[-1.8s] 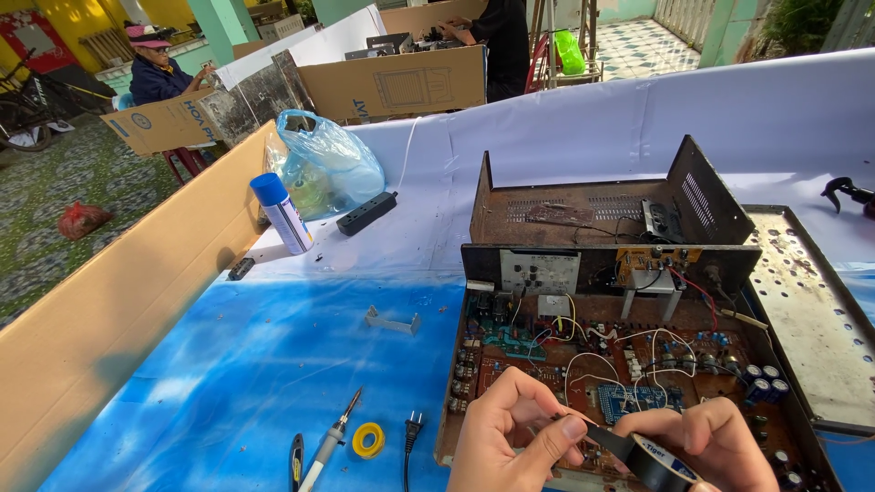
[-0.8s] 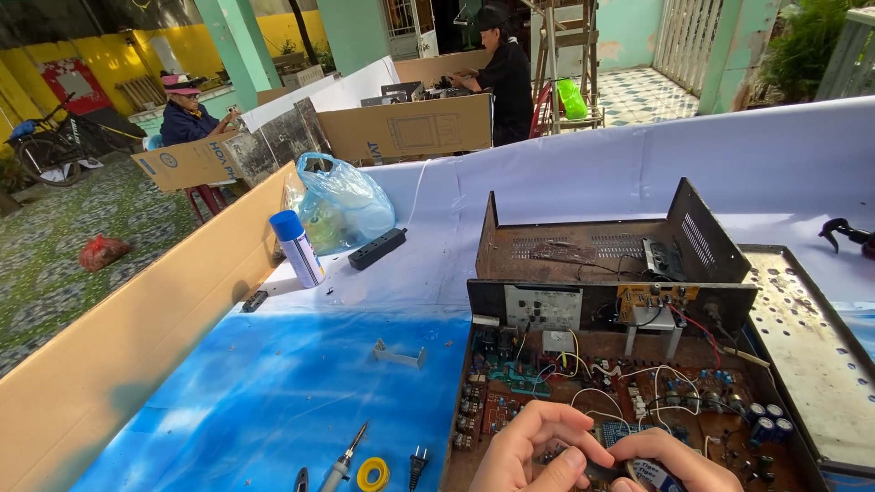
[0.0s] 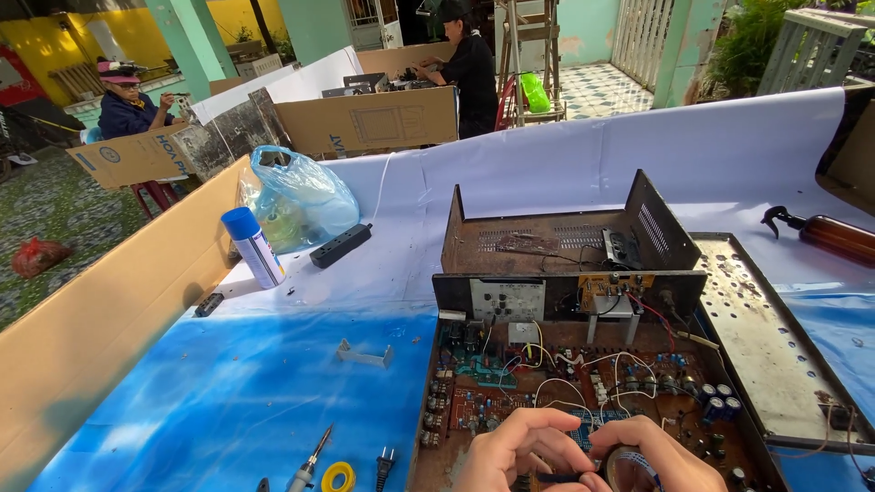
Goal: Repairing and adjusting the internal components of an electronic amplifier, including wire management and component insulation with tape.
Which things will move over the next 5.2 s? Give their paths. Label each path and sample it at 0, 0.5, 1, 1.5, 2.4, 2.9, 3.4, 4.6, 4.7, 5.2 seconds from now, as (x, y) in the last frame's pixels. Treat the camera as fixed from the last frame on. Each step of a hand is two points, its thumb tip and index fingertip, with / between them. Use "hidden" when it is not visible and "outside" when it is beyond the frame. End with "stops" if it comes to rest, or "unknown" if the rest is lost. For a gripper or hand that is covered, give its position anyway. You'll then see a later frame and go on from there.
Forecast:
roll of black electrical tape: (632, 473) (632, 473) (629, 485) (628, 481) outside outside outside outside outside outside
left hand: (588, 480)/(581, 418) (569, 476)/(577, 441) outside/(596, 458) (596, 479)/(591, 467) outside (516, 439)/(581, 478) outside/(623, 461) outside outside outside
right hand: (580, 464)/(585, 451) (595, 485)/(616, 413) outside/(606, 397) (594, 476)/(605, 399) outside/(608, 444) (661, 491)/(636, 435) outside/(618, 449) (611, 477)/outside (611, 464)/outside (633, 456)/outside

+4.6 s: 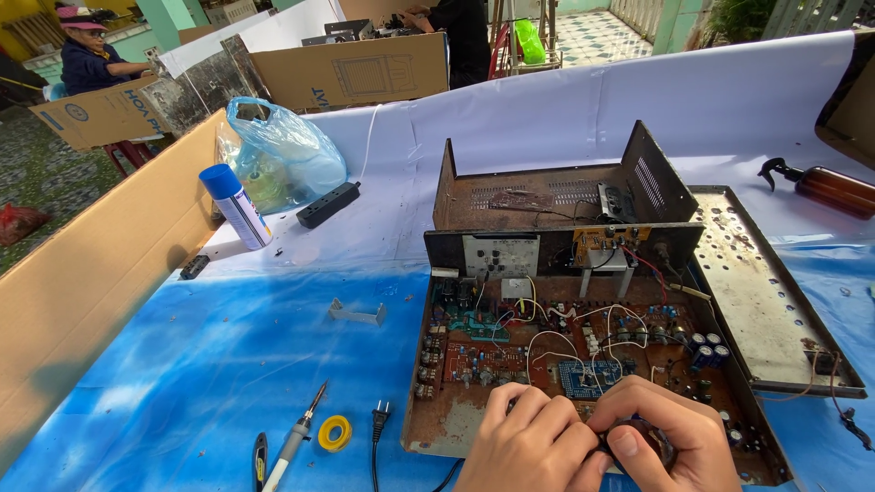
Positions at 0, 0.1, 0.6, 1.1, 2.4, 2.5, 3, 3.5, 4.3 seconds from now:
roll of black electrical tape: (645, 443) (651, 446) (654, 463) (685, 457) (713, 450) (714, 450) (727, 450) (719, 454) (725, 460)
left hand: (604, 444)/(584, 448) (610, 445)/(583, 453) (603, 443)/(584, 479) (600, 442)/(582, 488) (598, 447)/(595, 481) (597, 447)/(595, 482) (601, 449)/(596, 480) (643, 476)/(600, 466) (596, 433)/(612, 427)
right hand: (607, 417)/(596, 434) (606, 405)/(602, 437) (630, 397)/(606, 447) (665, 387)/(626, 434) (710, 379)/(659, 428) (712, 379)/(660, 423) (729, 379)/(674, 424) (720, 377)/(671, 429) (723, 385)/(677, 444)

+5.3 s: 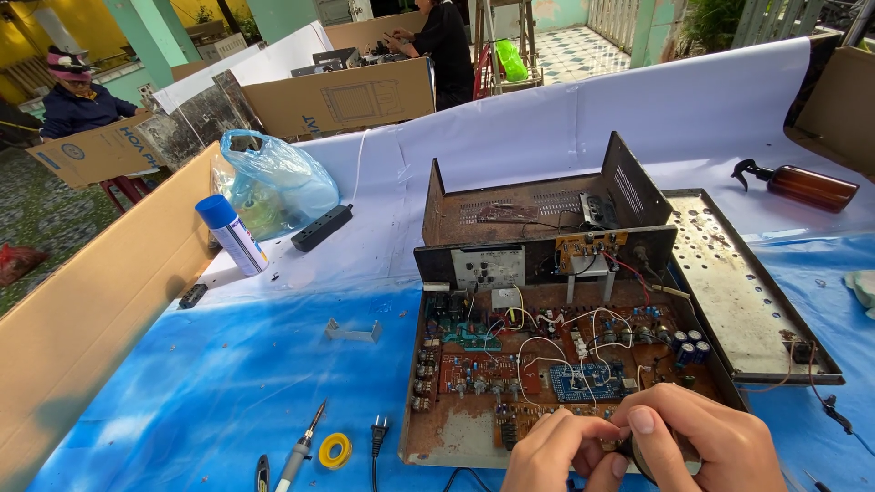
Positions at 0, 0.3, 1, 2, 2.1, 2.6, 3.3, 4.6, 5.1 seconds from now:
roll of black electrical tape: (640, 456) (644, 457) (634, 443) (768, 388) (764, 398) (689, 453) (637, 464) (485, 458) (498, 457)
left hand: (625, 445)/(620, 438) (601, 444)/(589, 490) (592, 433)/(582, 488) (638, 447)/(634, 423) (647, 484)/(634, 406) (613, 454)/(628, 432) (590, 464)/(569, 412) (501, 464)/(466, 418) (496, 451)/(479, 422)
right hand: (634, 400)/(618, 439) (608, 411)/(605, 438) (615, 384)/(592, 423) (844, 330)/(759, 338) (833, 343)/(734, 348) (818, 410)/(666, 405) (748, 427)/(649, 428) (521, 480)/(509, 456) (530, 475)/(524, 474)

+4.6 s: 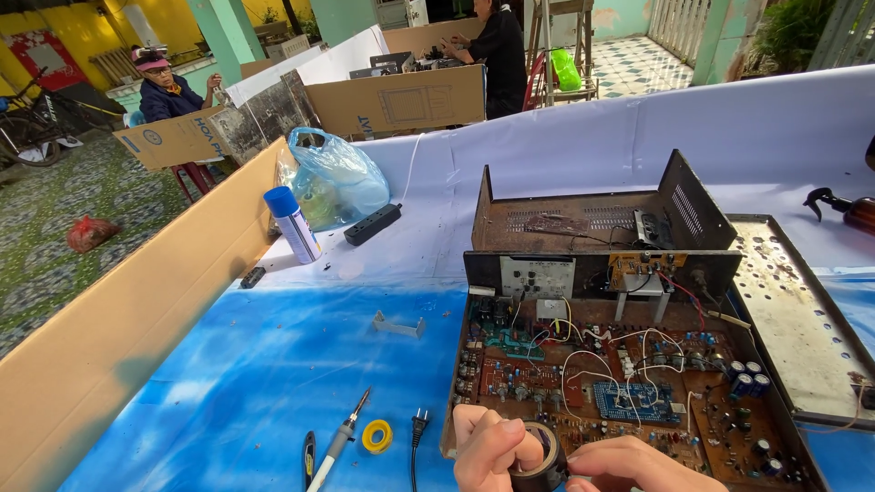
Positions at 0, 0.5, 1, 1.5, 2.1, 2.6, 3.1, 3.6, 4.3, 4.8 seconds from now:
roll of black electrical tape: (537, 458) (549, 459) (545, 456) (557, 460) (564, 465) (547, 465) (554, 465) (563, 474) hidden hidden
strip of black tape: hidden hidden hidden hidden hidden hidden (478, 486) outside (537, 478) outside
left hand: (558, 464)/(523, 416) (552, 451)/(536, 421) (552, 448)/(535, 412) (594, 452)/(529, 404) (550, 439)/(534, 400) (583, 473)/(516, 409) (576, 457)/(515, 400) (558, 468)/(529, 409) (564, 412)/(605, 364) (605, 402)/(624, 361)
right hand: (569, 484)/(558, 460) (577, 482)/(571, 480) unknown

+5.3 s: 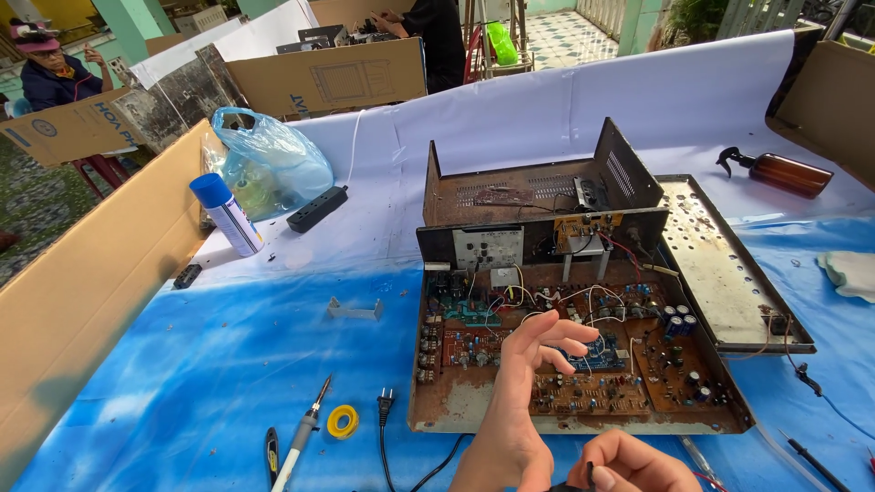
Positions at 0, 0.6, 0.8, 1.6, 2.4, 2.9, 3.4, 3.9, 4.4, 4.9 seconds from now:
strip of black tape: (577, 482) (663, 405) (675, 364) (654, 434) (573, 334) (516, 252) (508, 225) (524, 269) stops
left hand: (525, 482)/(552, 313) (554, 396)/(543, 357) (495, 342)/(501, 352) (651, 447)/(660, 420) (543, 335)/(545, 339) (498, 256)/(498, 262) (484, 244)/(488, 247) (514, 263)/(519, 271) (515, 265)/(521, 276) (517, 264)/(520, 266)
right hand: (600, 459)/(589, 463) (717, 397)/(706, 408) (717, 372)/(707, 379) (694, 450)/(700, 453) (607, 328)/(619, 344) (536, 248)/(540, 232) (544, 220)/(533, 214) (533, 268)/(537, 274) (527, 274)/(523, 280) (528, 275)/(522, 284)

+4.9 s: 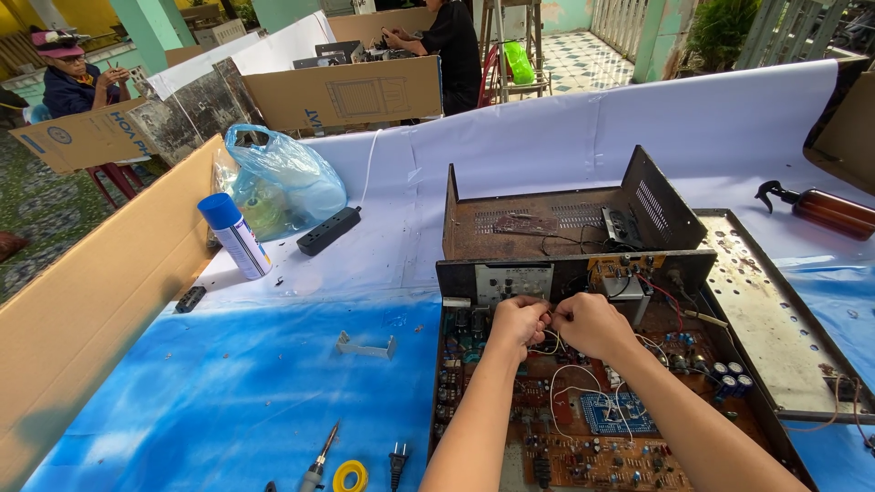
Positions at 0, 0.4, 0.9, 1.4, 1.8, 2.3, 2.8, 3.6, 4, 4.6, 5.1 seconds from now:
strip of black tape: (551, 313) (547, 312) (545, 312) (545, 312) (546, 312) (539, 317) (539, 316) (548, 284) (542, 293) stops
left hand: (545, 304)/(547, 307) (540, 302)/(544, 304) (535, 302)/(541, 307) (540, 297)/(542, 299) (537, 295)/(542, 294) (523, 299)/(530, 301) (520, 302)/(527, 301) (542, 278)/(542, 279) (525, 294)/(525, 294) (531, 304)/(530, 303) (529, 301)/(521, 295)
right hand: (559, 320)/(552, 329) (557, 319)/(549, 328) (556, 320)/(551, 331) (557, 324)/(553, 334) (558, 323)/(553, 334) (555, 327)/(552, 338) (553, 325)/(552, 334) (563, 276)/(548, 245) (565, 286)/(556, 269) (562, 294)/(566, 274) (558, 294)/(567, 267)

